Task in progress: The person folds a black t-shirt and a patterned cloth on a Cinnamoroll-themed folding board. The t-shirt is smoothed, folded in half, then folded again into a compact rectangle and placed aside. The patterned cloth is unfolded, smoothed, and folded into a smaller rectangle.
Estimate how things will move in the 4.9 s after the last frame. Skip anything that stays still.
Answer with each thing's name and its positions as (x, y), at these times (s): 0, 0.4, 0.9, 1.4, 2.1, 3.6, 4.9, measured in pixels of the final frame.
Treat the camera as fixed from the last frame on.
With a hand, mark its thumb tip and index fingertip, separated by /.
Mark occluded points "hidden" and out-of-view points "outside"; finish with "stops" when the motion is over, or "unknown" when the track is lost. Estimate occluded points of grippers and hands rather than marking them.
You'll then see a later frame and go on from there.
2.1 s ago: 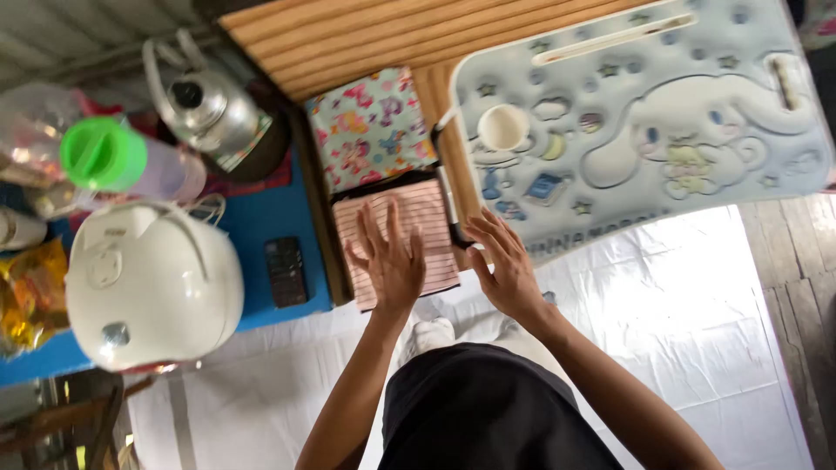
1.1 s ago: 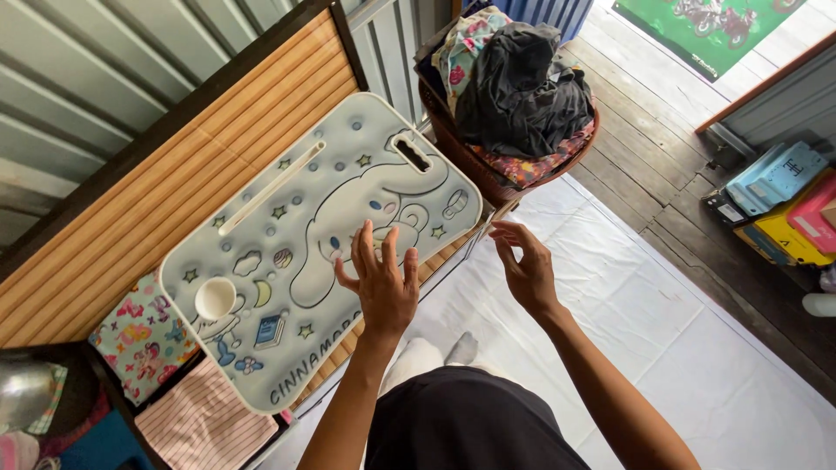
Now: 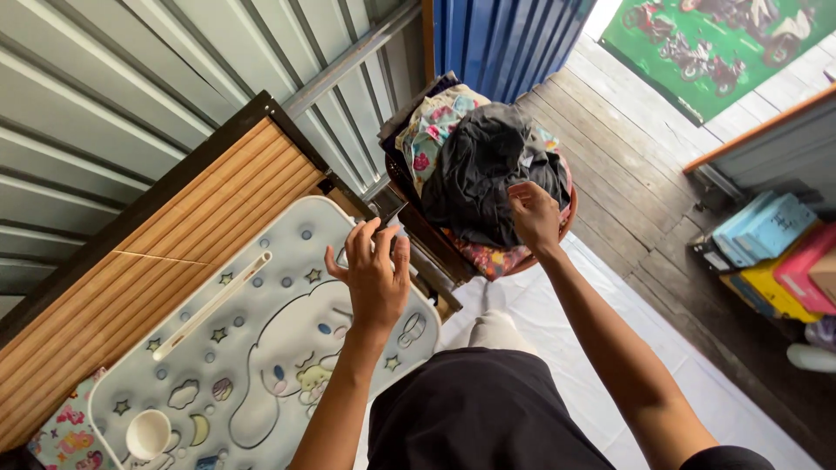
black t-shirt with Smith logo: (486, 174) (495, 171) (523, 172) (444, 154) (265, 347) (308, 363) (301, 375)
left hand: (407, 238)/(398, 229) (484, 182)/(474, 178) (508, 173)/(501, 161) (378, 142)/(382, 138) (164, 413)/(134, 398) (245, 424)/(204, 407) (218, 392)/(232, 379)
right hand: (512, 199)/(509, 192) (516, 170)/(516, 152) (564, 124)/(554, 96) (505, 120)/(496, 99) (307, 289)/(314, 296) (296, 354)/(265, 346) (251, 386)/(246, 373)

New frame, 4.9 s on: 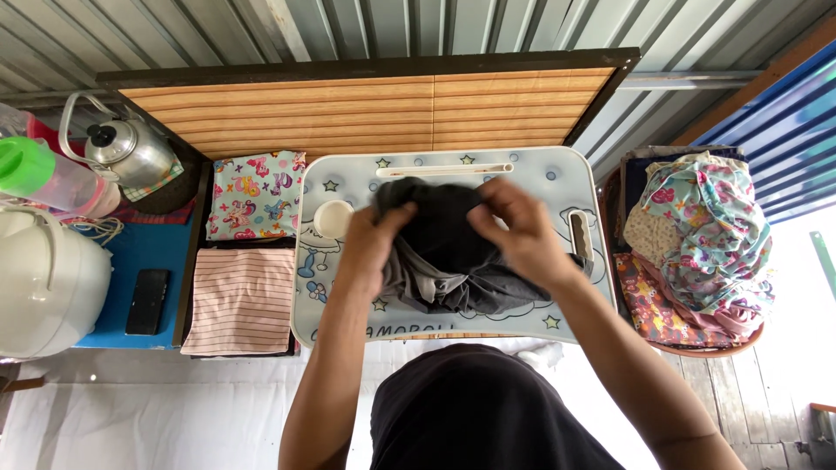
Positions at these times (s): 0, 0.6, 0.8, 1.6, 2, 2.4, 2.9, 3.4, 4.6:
black t-shirt with Smith logo: (447, 251) (476, 224) (483, 203) (395, 221) (421, 228) (433, 233) (450, 267) (452, 286) (478, 292)
left hand: (414, 203)/(410, 208) (414, 231)/(413, 236) (457, 235)/(441, 233) (449, 243)/(458, 183) (365, 230)/(365, 202) (380, 217)/(390, 190) (422, 240)/(430, 224) (438, 265)/(429, 244) (379, 260)/(387, 265)
right hand: (469, 214)/(470, 203) (542, 143)/(536, 135) (572, 122)/(568, 91) (440, 243)/(453, 152) (475, 202)/(459, 175) (485, 226)/(475, 174) (473, 245)/(466, 206) (449, 276)/(448, 229) (623, 212)/(614, 198)

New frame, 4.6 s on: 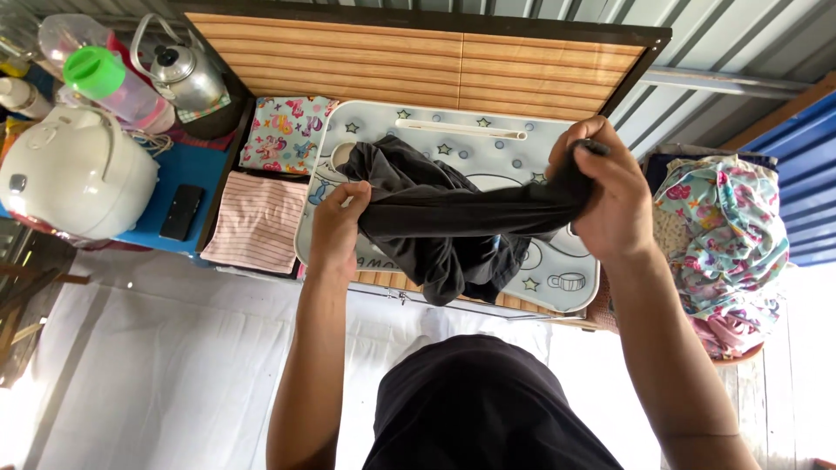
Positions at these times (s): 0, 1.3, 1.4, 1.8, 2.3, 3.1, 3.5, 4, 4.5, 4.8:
black t-shirt with Smith logo: (444, 222) (465, 246) (474, 245) (439, 241) (386, 238) (371, 239) (338, 240) (294, 248) (265, 261) (219, 288)
left hand: (366, 186)/(373, 194) (490, 252)/(462, 213) (472, 274)/(435, 215) (434, 251)/(409, 217) (397, 256)/(372, 211) (359, 227)/(356, 224) (293, 211)/(325, 204) (206, 246)/(234, 248) (237, 272)/(232, 313) (185, 295)/(183, 291)
right hand: (578, 152)/(576, 142) (488, 238)/(483, 220) (508, 228)/(493, 215) (480, 215)/(441, 190) (417, 219)/(391, 192) (371, 221)/(359, 179) (360, 189)/(341, 138) (352, 168)/(358, 162) (271, 224)/(244, 178) (196, 254)/(177, 228)

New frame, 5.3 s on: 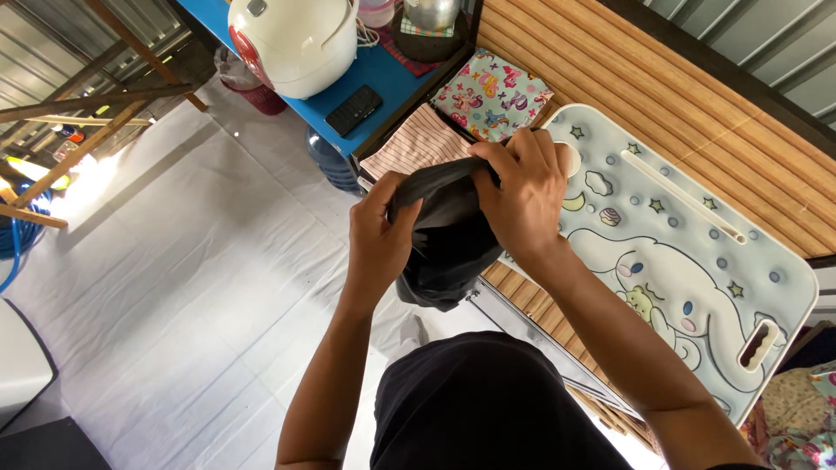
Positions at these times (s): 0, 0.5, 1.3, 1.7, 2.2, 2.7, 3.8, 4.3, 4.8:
black t-shirt with Smith logo: (447, 235) (426, 209) (371, 199) (379, 197) (389, 204) (418, 180) (365, 149) (606, 244) (724, 367)
left hand: (418, 196)/(426, 195) (369, 177)/(381, 150) (270, 179)/(265, 149) (294, 183)/(313, 180) (264, 192)/(284, 184) (228, 211)/(229, 204) (56, 26)/(48, 19) outside/(392, 9) (595, 194)/(549, 192)
right hand: (481, 160)/(473, 150) (488, 152)/(472, 130) (462, 161)/(449, 138) (435, 140)/(437, 129) (476, 136)/(483, 129) (593, 125)/(601, 118) (656, 245)/(693, 192) unknown

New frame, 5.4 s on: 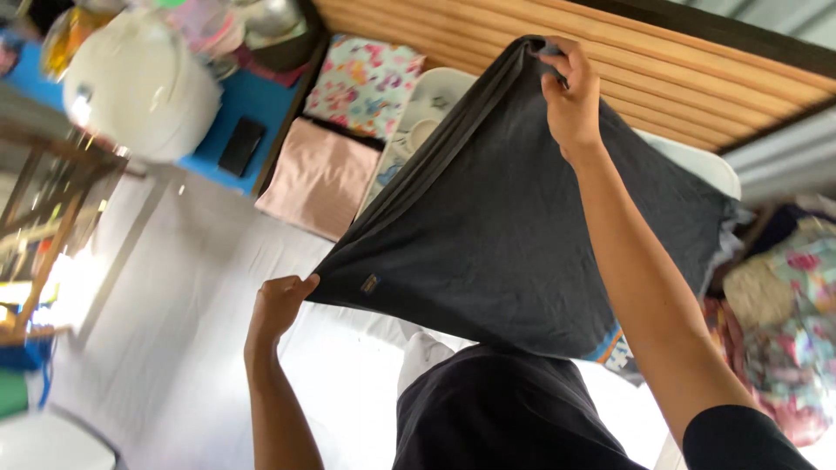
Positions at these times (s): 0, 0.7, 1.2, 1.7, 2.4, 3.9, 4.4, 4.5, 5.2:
black t-shirt with Smith logo: (516, 222) (535, 223) (536, 223) (523, 207) (519, 216) (523, 216) (515, 216) stops
left hand: (314, 280)/(296, 310) (445, 205)/(445, 184) (527, 154)/(533, 123) (465, 127)/(461, 98) (479, 131)/(476, 100) (711, 181)/(731, 151) (594, 213)/(610, 187) (560, 208)/(578, 182) (400, 206)/(398, 176)
right hand: (547, 84)/(546, 41) (522, 152)/(523, 130) (652, 241)/(700, 228) (613, 170)/(645, 140) (634, 173)/(670, 154) (767, 222)/(742, 237) (644, 270)/(677, 242) (646, 277)/(676, 248) (559, 290)/(593, 260)

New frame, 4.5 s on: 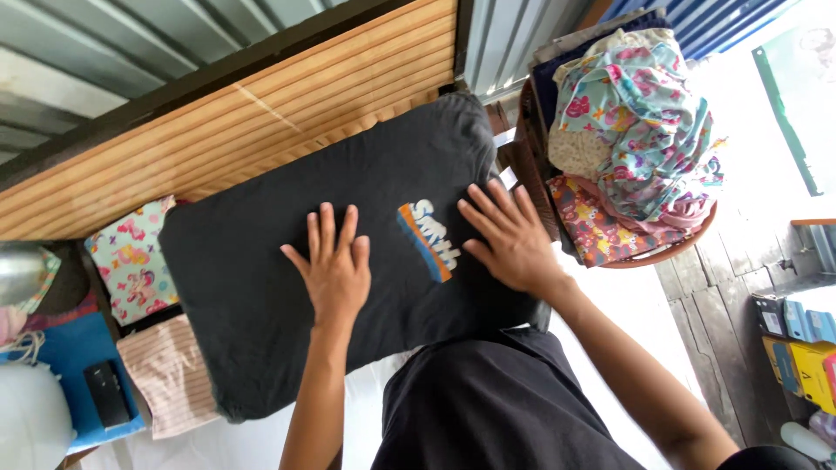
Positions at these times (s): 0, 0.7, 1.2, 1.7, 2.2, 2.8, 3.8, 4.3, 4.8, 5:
black t-shirt with Smith logo: (346, 258) (346, 258) (346, 258) (351, 263) (332, 271) (322, 286) (316, 280) (333, 281) (335, 273) (336, 269)
left hand: (362, 239)/(353, 209) (251, 347)/(229, 324) (280, 352)/(264, 324) (329, 318)/(311, 293) (501, 273)/(492, 255) (513, 271)/(534, 243) (398, 179)/(399, 156) (385, 124)/(405, 94) (400, 107)/(409, 105) (391, 96)/(392, 87)
right hand: (461, 240)/(458, 201) (417, 302)/(418, 259) (499, 268)/(519, 232) (536, 280)/(545, 278) (520, 300)/(528, 296) (517, 306)/(531, 297) (481, 265)/(484, 250) (448, 149)/(460, 144) (460, 141)/(452, 135) (458, 138)/(458, 132)

